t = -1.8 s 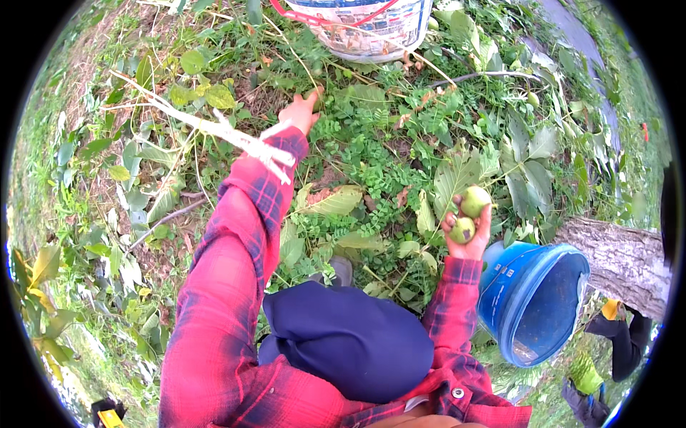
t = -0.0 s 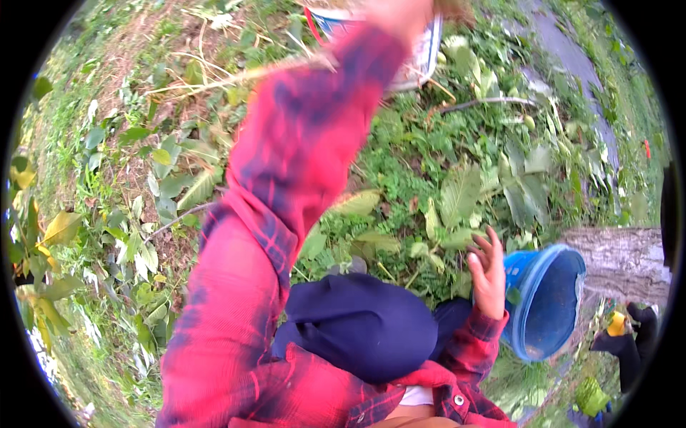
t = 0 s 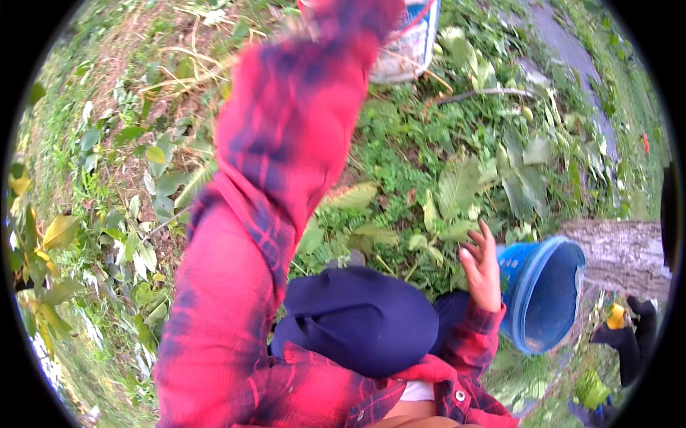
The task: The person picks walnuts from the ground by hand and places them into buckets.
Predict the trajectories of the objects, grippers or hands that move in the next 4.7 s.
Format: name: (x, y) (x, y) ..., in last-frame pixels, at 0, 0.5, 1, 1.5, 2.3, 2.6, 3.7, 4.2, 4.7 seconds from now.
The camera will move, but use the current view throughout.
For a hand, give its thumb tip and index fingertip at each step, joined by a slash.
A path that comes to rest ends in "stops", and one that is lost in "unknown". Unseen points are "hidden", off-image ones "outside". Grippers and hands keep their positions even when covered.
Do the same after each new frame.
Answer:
blue plastic bucket: (539, 294) (539, 294) (539, 294) (539, 294) (539, 294) (539, 294) (538, 291) (537, 230) (465, 150)
green walnut: hidden hidden (326, 142) (382, 209) hidden hidden (499, 280) (487, 196) (404, 122)
sprig of broad walnut leaves: (456, 193) (456, 193) (456, 193) (366, 258) (395, 231) (394, 207) (369, 174) stops
left hand: outside (369, 126)/(374, 121) (348, 143)/(335, 132) (387, 201)/(400, 185) (394, 299)/(416, 306) (386, 226)/(401, 223) (531, 285)/(512, 280) (523, 215)/(526, 208) (433, 101)/(423, 117)
right hand: (470, 255)/(489, 226) (450, 245)/(457, 226) (460, 223)/(480, 209) (367, 293)/(365, 275) (393, 321)/(402, 307) (453, 323)/(466, 318) (555, 337)/(552, 333) (590, 269)/(579, 260) (458, 328)/(458, 309)

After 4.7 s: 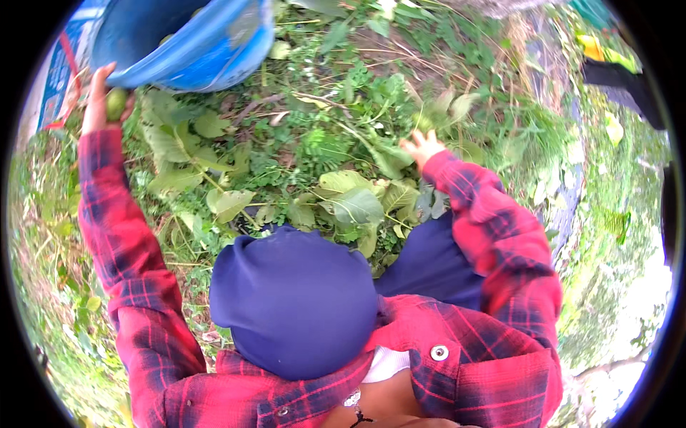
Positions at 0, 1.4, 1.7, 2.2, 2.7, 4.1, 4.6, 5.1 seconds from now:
blue plastic bucket: (182, 37) (205, 1) stops
green walnut: (116, 104) (405, 127) (290, 128) hidden hidden hidden hidden hidden
sprig of green walnut leaves: hidden hidden hidden hidden hidden (540, 173) (541, 177) (567, 211)
left hand: (110, 65)/(125, 78) (419, 149)/(421, 101) (301, 93)/(328, 76) unknown
right hand: (422, 159)/(403, 142) (422, 100)/(402, 99) (435, 111)/(415, 115) (455, 132)/(467, 105) (499, 167)/(514, 153) (497, 220)/(499, 216) (507, 189)/(516, 184) (534, 210)/(535, 196)

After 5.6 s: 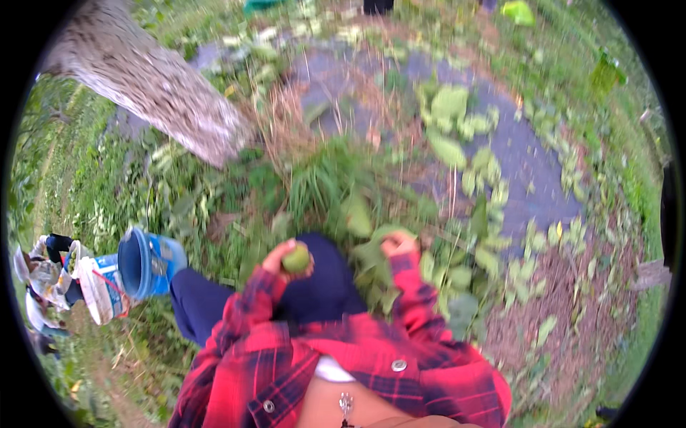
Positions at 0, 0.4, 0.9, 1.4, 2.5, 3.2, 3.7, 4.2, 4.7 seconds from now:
green walnut: (296, 258) (280, 266) (283, 283) (290, 279) (274, 277) (292, 285) (292, 288) (270, 271) (238, 286)
left hand: (291, 243)/(304, 249) (279, 252)/(290, 256) (279, 274)/(287, 276) (292, 267)/(299, 272) (285, 263)/(292, 268) (295, 273)/(300, 277) (296, 275)/(301, 280) (275, 257)/(280, 263) (235, 272)/(242, 275)
right hand: (386, 245)/(385, 241) (434, 209)/(451, 200) (344, 211)/(335, 194) (419, 281)/(439, 258) (422, 354)/(430, 341) (353, 328)/(358, 316) (381, 323)/(384, 315) (449, 413)/(458, 414) (414, 333)/(412, 325)

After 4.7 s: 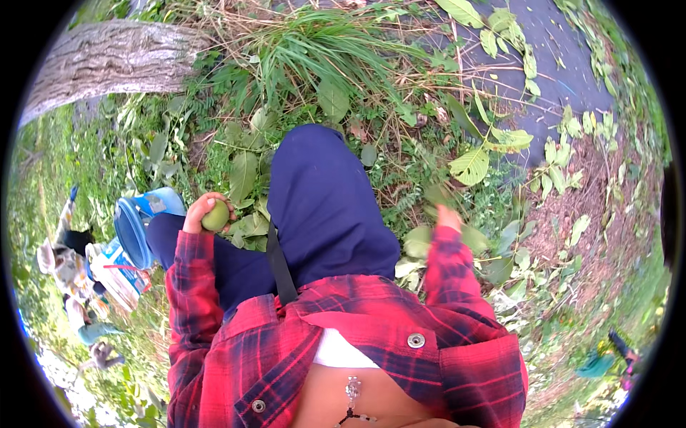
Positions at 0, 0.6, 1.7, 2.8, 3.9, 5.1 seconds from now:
blue plastic bucket: (145, 223) (145, 223) (145, 223) (145, 223) (145, 223) (129, 236)
green walnut: (215, 216) (201, 255) (172, 261) (126, 307) (108, 271) hidden
green walnut: hidden hidden (165, 235) (114, 301) hidden hidden
left hand: (205, 202)/(216, 200) (185, 239)/(202, 234) (156, 257)/(162, 217) (118, 314)/(111, 300) (106, 283)/(107, 271) (150, 235)/(151, 245)
right hand: (441, 217)/(438, 208) (405, 124)/(419, 105) (208, 186)/(210, 158) (257, 187)/(248, 174) (286, 168)/(280, 153) (249, 137)/(248, 122)

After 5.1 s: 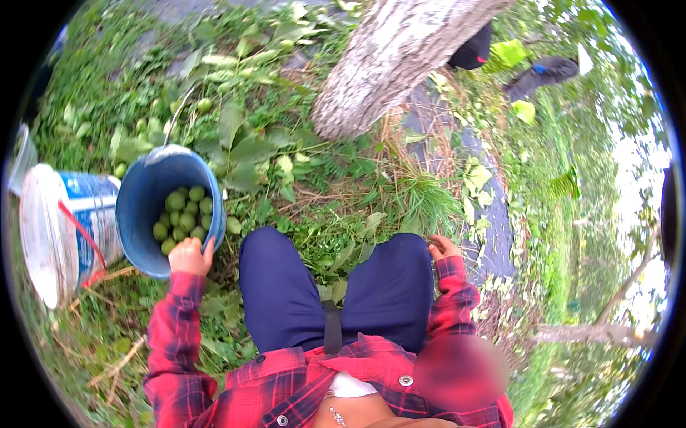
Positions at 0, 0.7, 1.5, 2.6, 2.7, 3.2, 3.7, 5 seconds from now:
blue plastic bucket: (170, 212) (152, 218) (142, 143) (191, 33) (184, 38) (177, 34) stops
pale forked branch: (120, 364) (120, 364) (120, 364) (120, 364) (120, 364) (130, 336) (120, 352) hidden
left hand: (211, 239)/(198, 251) (200, 240)/(186, 250) (117, 186)/(124, 192) (165, 254)/(159, 254) (177, 274)/(177, 276) (178, 299)/(174, 304) (161, 308)/(158, 315) (136, 177)/(136, 175)
right hand: (432, 246)/(431, 237) (342, 177)/(338, 170) (184, 85)/(189, 86) (217, 21)/(223, 24) (214, 19)/(222, 14) (181, 252)/(178, 260) (167, 234)/(165, 242) (152, 149)/(144, 151)

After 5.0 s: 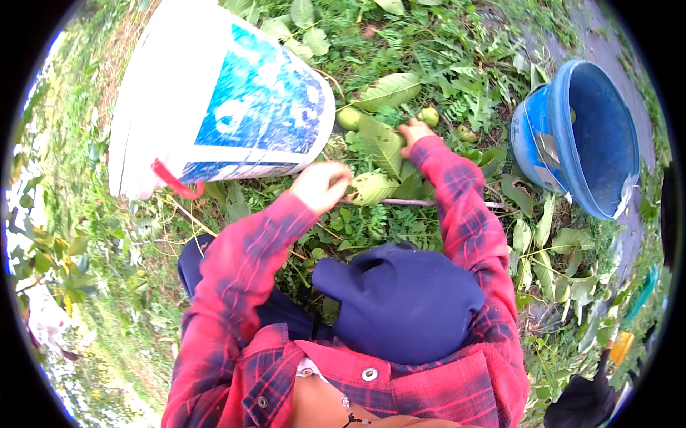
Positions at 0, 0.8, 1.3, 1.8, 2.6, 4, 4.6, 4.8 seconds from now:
green walnut: (349, 118) (350, 132) (343, 195) (431, 151) (343, 112) (310, 139) (354, 145) (366, 135)
green walnut: hidden (502, 159) (504, 172) (508, 190) (190, 37) hidden hidden hidden
blemished green walnut: (466, 134) (466, 134) (464, 133) (527, 149) (139, 4) hidden hidden hidden
green walnut: (428, 117) (428, 117) (428, 117) hidden hidden hidden (430, 114) (444, 115)
left hand: (338, 180)/(343, 175) (358, 129)/(356, 118) (344, 171)/(357, 181) (434, 123)/(465, 119) (351, 96)/(359, 90) (309, 102)/(326, 109) (361, 110)/(378, 122) (363, 100)/(380, 111)
right hand: (406, 144)/(400, 130) (490, 143)/(492, 137) (462, 141)/(476, 128) (549, 175)/(522, 128) unknown

